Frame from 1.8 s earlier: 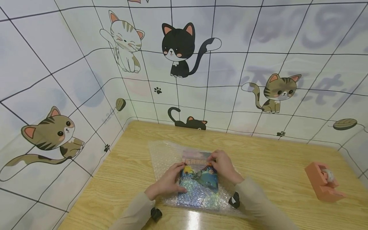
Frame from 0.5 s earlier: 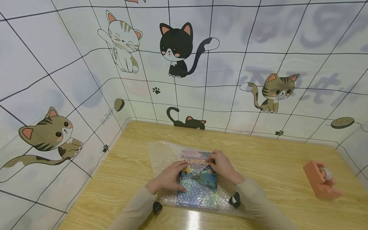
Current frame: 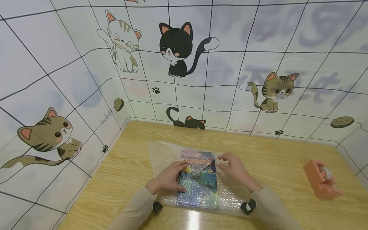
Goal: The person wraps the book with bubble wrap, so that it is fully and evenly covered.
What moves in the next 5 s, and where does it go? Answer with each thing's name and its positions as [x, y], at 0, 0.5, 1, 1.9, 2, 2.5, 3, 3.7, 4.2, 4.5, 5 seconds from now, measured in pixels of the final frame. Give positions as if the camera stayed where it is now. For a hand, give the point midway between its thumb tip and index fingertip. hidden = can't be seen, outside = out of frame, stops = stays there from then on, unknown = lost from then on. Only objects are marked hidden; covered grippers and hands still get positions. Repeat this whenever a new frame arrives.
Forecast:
clear bubble wrap sheet: [196, 180] hidden hidden [200, 181] [200, 181] [200, 181] [199, 180] [191, 178] stops
right hand: [221, 162] [234, 167] [243, 174] [248, 186] [249, 188] [246, 185] [237, 178] [216, 171] [207, 173] [204, 175] [202, 176]

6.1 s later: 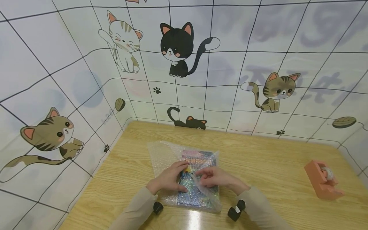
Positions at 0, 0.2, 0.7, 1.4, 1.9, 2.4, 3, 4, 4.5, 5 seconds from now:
right hand: [200, 179] [199, 179] [198, 178] [200, 175] [200, 180] [206, 187] [208, 192] [208, 188] stops

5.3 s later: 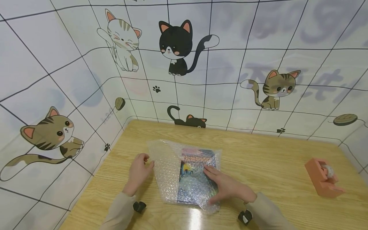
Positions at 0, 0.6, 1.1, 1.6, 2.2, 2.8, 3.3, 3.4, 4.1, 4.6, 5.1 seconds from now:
clear bubble wrap sheet: [188, 174] [188, 174] [191, 174] [196, 175] [199, 174] stops
left hand: [155, 162] [159, 164] [167, 161] [181, 162] [193, 166] [197, 172] [200, 177] stops

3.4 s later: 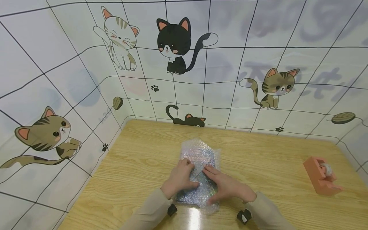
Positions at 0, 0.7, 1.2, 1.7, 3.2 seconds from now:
right hand: [208, 186] [217, 176] [235, 170] [257, 167] [332, 174]

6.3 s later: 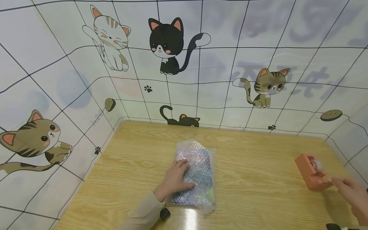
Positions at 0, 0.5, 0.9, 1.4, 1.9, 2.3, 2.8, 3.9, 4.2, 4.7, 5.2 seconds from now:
piece of clear tape: hidden [326, 179] [327, 181] [327, 185] [325, 187] [324, 186] [324, 188] [308, 173] [303, 168] [288, 165] [271, 159]

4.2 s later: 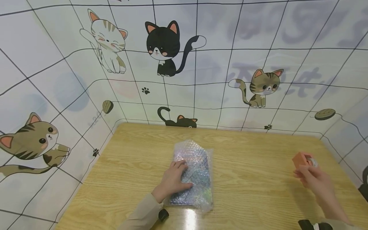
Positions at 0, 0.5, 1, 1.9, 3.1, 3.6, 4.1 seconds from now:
piece of clear tape: [298, 166] [284, 163] [267, 158] [241, 153] [207, 160] [199, 163] [195, 164]
right hand: [299, 169] [284, 162] [268, 157] [243, 153] [209, 162] [202, 166] [199, 167]

